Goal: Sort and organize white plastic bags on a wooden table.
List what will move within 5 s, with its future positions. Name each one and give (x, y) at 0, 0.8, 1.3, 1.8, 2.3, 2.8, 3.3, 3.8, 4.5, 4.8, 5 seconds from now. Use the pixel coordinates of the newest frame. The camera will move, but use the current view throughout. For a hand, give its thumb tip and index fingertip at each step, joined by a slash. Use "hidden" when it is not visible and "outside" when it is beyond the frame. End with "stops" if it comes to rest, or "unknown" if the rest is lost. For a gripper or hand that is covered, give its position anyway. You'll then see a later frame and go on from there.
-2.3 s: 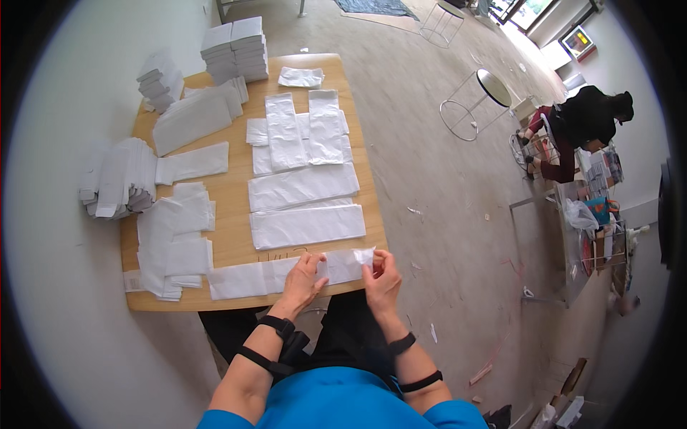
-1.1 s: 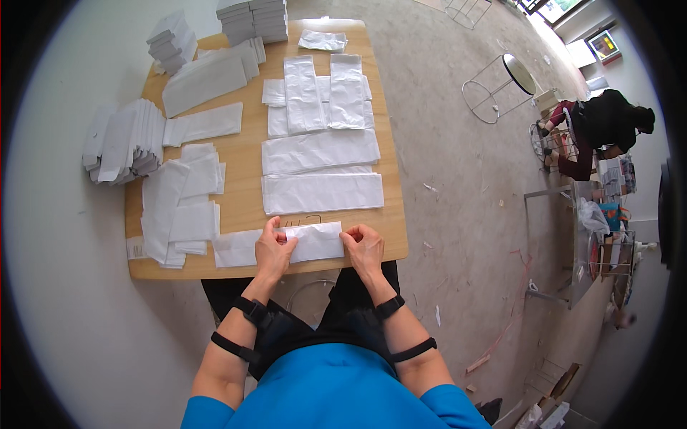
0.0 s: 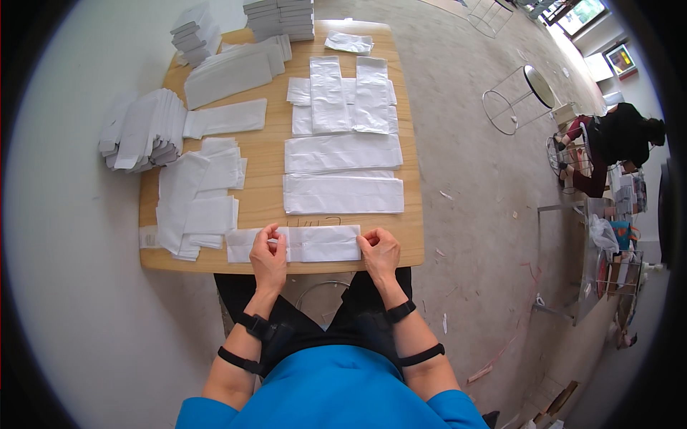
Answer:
white plastic bag: (294, 243) (294, 243) (294, 243) (292, 244) (290, 244) (295, 244) (315, 241) (347, 241) stops
left hand: (284, 238)/(276, 225) (314, 240)/(313, 239) (324, 240)/(322, 237) (325, 243)/(324, 239) (235, 253)/(227, 249) (247, 249)/(242, 253) (305, 267)/(294, 242) (312, 270)/(299, 235) (312, 271)/(302, 236) stops
right hand: (362, 237)/(367, 241) (365, 240)/(372, 238) (358, 241)/(370, 240) (355, 234)/(360, 236) (358, 233)/(353, 234) (312, 270)/(315, 264) (354, 240)/(352, 239) (394, 240)/(392, 236) (398, 240)/(398, 242) (398, 241)/(398, 244) (407, 244)/(414, 244)

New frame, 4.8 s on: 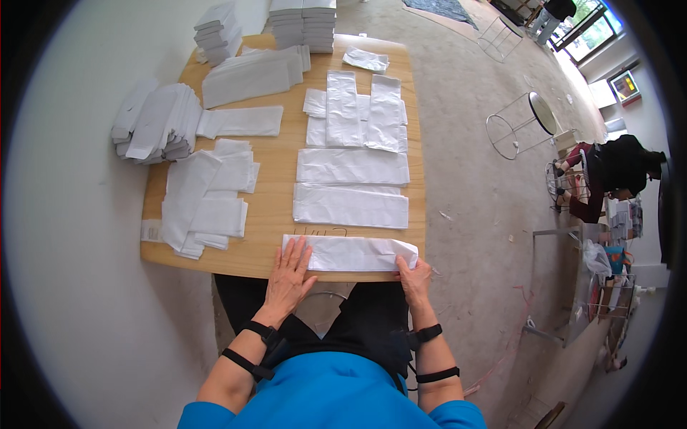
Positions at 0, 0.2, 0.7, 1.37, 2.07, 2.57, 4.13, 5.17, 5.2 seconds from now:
left hand: (313, 280)/(309, 247) (314, 279)/(310, 247) (303, 272)/(298, 249) (301, 256)/(300, 255) (300, 258)/(299, 255) (301, 256)/(297, 253) (309, 253)/(308, 248) stops
right hand: (399, 256)/(399, 259) (407, 259)/(414, 260) (327, 250)/(325, 245) (400, 257)/(413, 252) (375, 252)/(379, 245) (327, 251)/(325, 247) (352, 248)/(355, 255) (358, 250)/(363, 254) (357, 250)/(363, 253)

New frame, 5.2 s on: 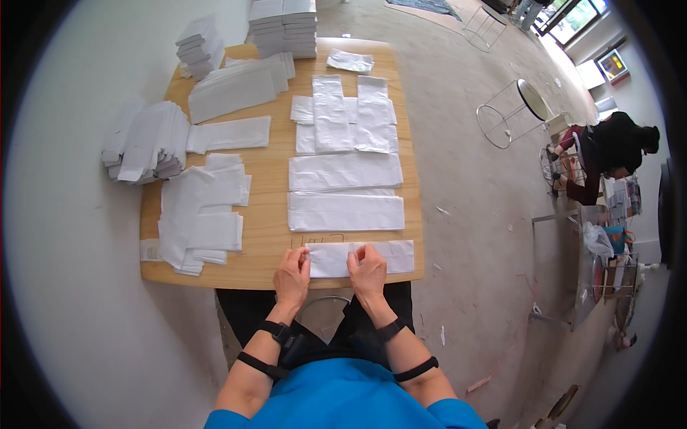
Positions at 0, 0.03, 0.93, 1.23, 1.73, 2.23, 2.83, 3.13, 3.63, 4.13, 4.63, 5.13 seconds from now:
white plastic bag: (360, 258) (359, 259) (358, 251) (398, 244) stops
white plastic bag: (346, 212) (346, 212) (346, 212) (346, 212) (349, 212) (339, 218) (323, 264) (317, 258) stops
left hand: (307, 259)/(307, 253) (307, 259)/(307, 253) (305, 267)/(301, 266) (299, 258)/(297, 260) (308, 208)/(297, 209) (307, 216)/(309, 213) (258, 264)/(256, 265) (254, 256)/(252, 259) (250, 256)/(248, 261) (301, 262)/(300, 253) (341, 251)/(341, 254) (345, 254)/(342, 257)
right hand: (356, 253)/(361, 257) (356, 254)/(362, 256) (359, 271)/(360, 259) (324, 225)/(332, 218) (324, 213)/(331, 212) (386, 201)/(370, 195) (362, 261)/(363, 260) (356, 252)/(364, 249) (352, 254)/(361, 251) (353, 253)/(362, 251) (353, 256)/(359, 256) (349, 258)/(352, 258)

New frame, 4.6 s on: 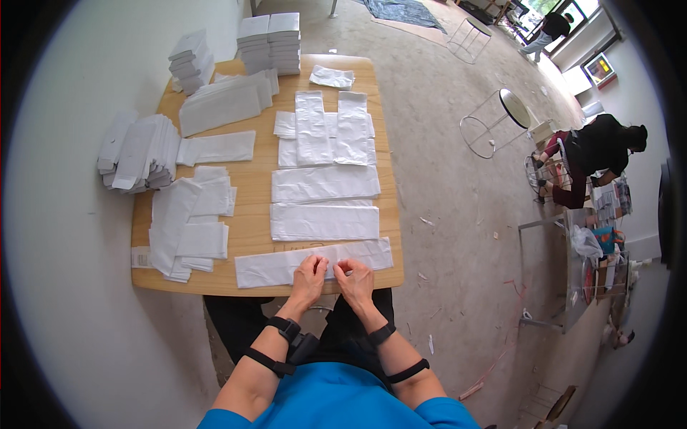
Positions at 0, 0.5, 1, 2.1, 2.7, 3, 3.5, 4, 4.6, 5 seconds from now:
white plastic bag: (375, 253) (375, 253) (375, 253) (375, 253) (375, 253) (375, 253) (365, 257) (333, 260) (325, 267) (327, 264)
white plastic bag: (299, 266) (300, 266) (299, 267) (298, 265) (279, 266) (282, 266) (287, 267) (277, 267) (267, 269) (270, 266)
left hand: (323, 260)/(323, 263) (327, 263)/(324, 266) (326, 261)/(322, 265) (324, 262)/(319, 267) (219, 261)/(216, 264) (302, 274)/(303, 268) (334, 271)/(335, 256) (324, 263)/(317, 243) (294, 262)/(288, 258) (286, 275)/(286, 279)
right hand: (335, 266)/(341, 265) (331, 267)/(334, 267) (330, 268)/(335, 268) (347, 261)/(347, 256) (343, 261)/(339, 255) (364, 258)/(363, 255) (386, 261)/(392, 263) (349, 268)/(354, 256) (356, 254)/(357, 256) (317, 295)/(320, 286)

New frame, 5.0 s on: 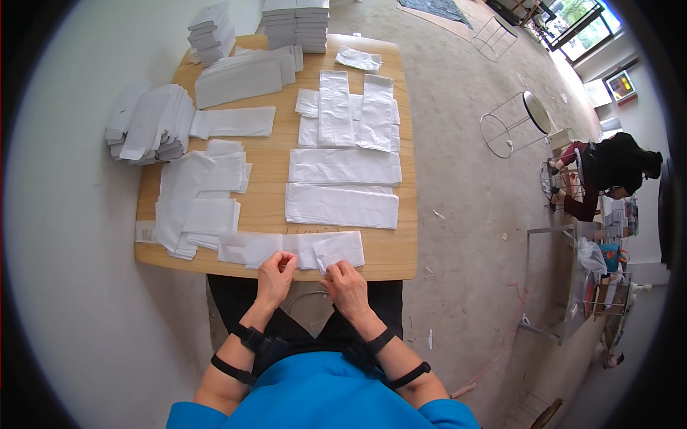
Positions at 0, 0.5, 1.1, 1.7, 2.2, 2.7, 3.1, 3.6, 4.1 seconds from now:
left hand: (294, 259)/(295, 262) (320, 260)/(312, 259) (314, 251)/(308, 253) (303, 249)/(295, 248) (302, 246)/(291, 246) (307, 252)/(306, 245) (316, 244)/(312, 244) (303, 246)/(300, 237) (298, 254)/(293, 257)
right hand: (325, 281)/(329, 273) (328, 272)/(331, 271) (347, 269)/(351, 269) (355, 249)/(359, 249) (353, 249)/(357, 251) (353, 250)/(357, 251) (367, 239)/(359, 245) (357, 255)/(359, 257) (353, 256)/(356, 258)

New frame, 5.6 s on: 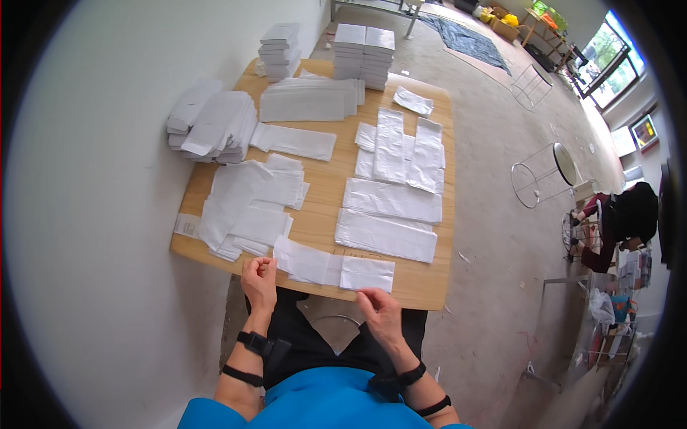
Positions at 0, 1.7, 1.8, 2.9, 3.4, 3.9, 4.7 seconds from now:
white plastic bag: (317, 265) (381, 278) (381, 278) (379, 277) (379, 276) (387, 278) (388, 279)
left hand: (273, 261)/(269, 265) (336, 296)/(340, 268) (336, 296)/(340, 268) (334, 277)/(330, 273) (317, 263)/(316, 265) (342, 273)/(340, 271) (341, 274)/(339, 270)
right hand: (360, 296)/(358, 291) (430, 275)/(425, 276) (430, 275)/(425, 276) (359, 265)/(356, 267) (361, 263)/(358, 268) (385, 275)/(385, 278) (390, 274)/(391, 278)

